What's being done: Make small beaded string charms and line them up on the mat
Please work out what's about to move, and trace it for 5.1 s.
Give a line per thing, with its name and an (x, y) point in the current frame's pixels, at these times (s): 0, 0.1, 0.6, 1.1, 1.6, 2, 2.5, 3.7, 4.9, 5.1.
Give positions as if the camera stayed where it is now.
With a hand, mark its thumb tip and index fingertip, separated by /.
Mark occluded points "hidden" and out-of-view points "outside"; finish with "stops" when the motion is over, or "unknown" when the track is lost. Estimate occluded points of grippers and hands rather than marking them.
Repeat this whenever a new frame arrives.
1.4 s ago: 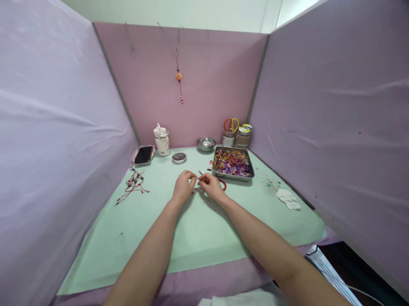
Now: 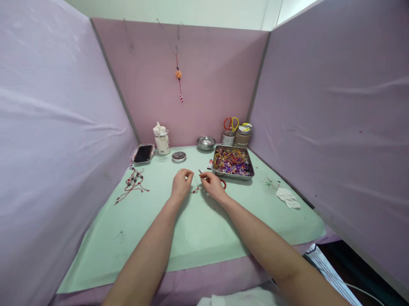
thin beaded string: (197, 189) (197, 189) (198, 188) (196, 186) (194, 184) (200, 183) (200, 179) stops
left hand: (191, 173)/(194, 175) (191, 173)/(194, 173) (196, 189)/(195, 185) (189, 187)/(191, 187) (187, 184)/(190, 180) (199, 181)/(202, 176) (198, 179)/(200, 181) (197, 179)/(200, 181) (198, 176)/(199, 177) (198, 175)/(199, 177)
right hand: (203, 179)/(199, 177) (204, 178)/(200, 176) (203, 186)/(202, 188) (208, 182)/(204, 183) (206, 180)/(206, 183) (203, 179)/(202, 181) (203, 177)/(202, 179) (236, 166)/(235, 167) (202, 175)/(202, 174) (202, 176)/(201, 174)

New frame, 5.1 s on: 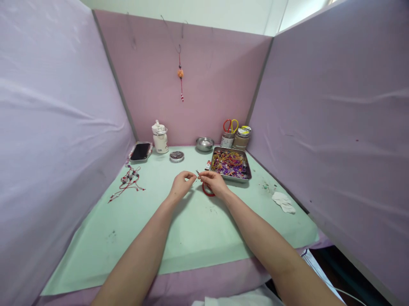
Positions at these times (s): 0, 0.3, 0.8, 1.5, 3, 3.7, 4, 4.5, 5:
left hand: (196, 176)/(196, 178) (196, 177)/(197, 178) (195, 178)/(197, 179) (195, 178)/(197, 179) (195, 178)/(196, 179) (197, 179)/(198, 178) (198, 180)/(199, 182) (192, 182)/(194, 181) (191, 184)/(195, 181)

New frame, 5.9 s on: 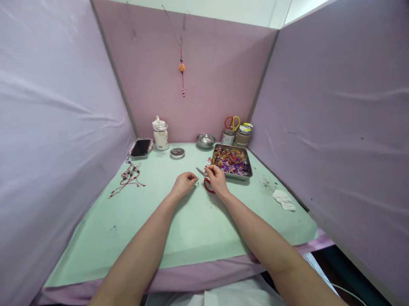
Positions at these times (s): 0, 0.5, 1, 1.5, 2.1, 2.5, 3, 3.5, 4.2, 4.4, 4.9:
right hand: (207, 168)/(205, 170) (201, 176)/(198, 176) (202, 175)/(199, 175) (200, 174)/(199, 174) (200, 175)/(199, 177) (200, 174)/(200, 179) (200, 173)/(201, 177) stops

